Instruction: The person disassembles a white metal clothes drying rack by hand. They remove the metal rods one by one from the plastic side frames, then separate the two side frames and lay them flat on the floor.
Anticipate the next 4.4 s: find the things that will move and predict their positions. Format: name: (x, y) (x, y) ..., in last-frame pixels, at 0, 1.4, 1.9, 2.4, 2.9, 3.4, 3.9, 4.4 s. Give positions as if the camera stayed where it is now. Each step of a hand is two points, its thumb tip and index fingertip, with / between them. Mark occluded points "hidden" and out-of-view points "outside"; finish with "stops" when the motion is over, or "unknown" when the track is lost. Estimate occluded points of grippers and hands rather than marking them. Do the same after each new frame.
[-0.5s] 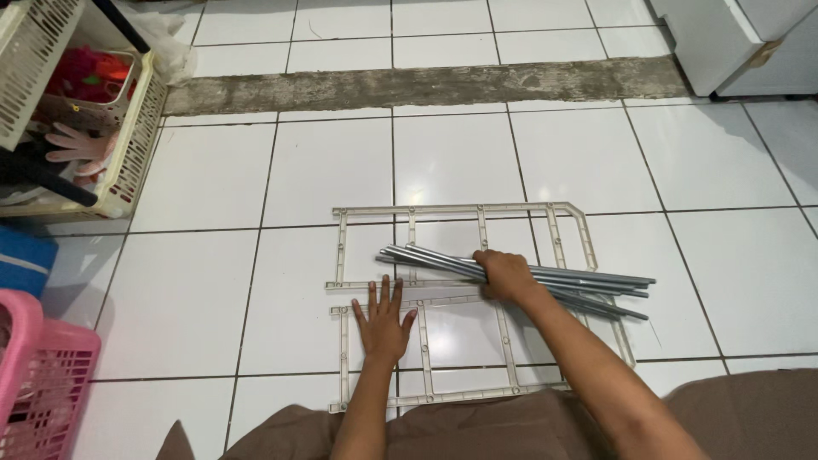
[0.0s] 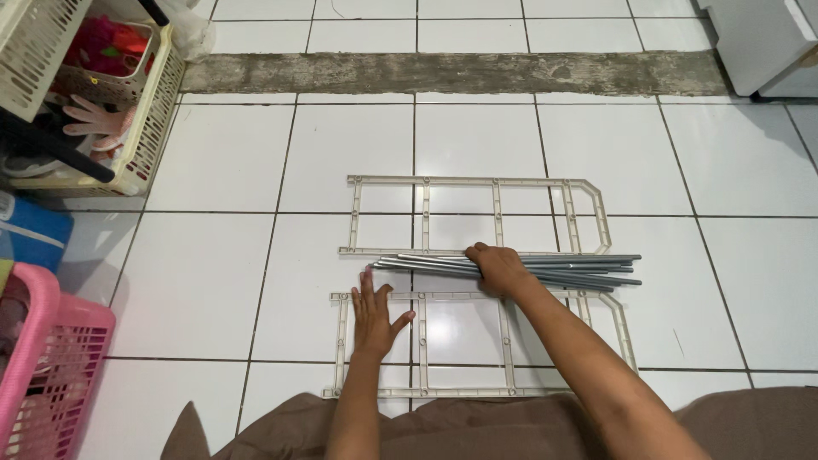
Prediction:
bundle of gray metal rods: (509, 270) (473, 324) stops
gray metal rod: hidden (428, 200) (349, 245) (339, 248) (300, 269) (301, 258) stops
left hand: (415, 314)/(389, 286) (354, 380)/(327, 351) (370, 398)/(357, 347) (370, 395)/(360, 345) (370, 388)/(361, 342) (367, 390)/(359, 346) (363, 402)/(359, 355) (365, 401)/(360, 353)
right hand: (485, 279)/(470, 259) (439, 221)/(441, 211) (345, 261)/(351, 253) (335, 266)/(343, 260) (310, 285)/(316, 276) (312, 279)/(317, 266) (447, 288)/(437, 282) (458, 281)/(452, 273)

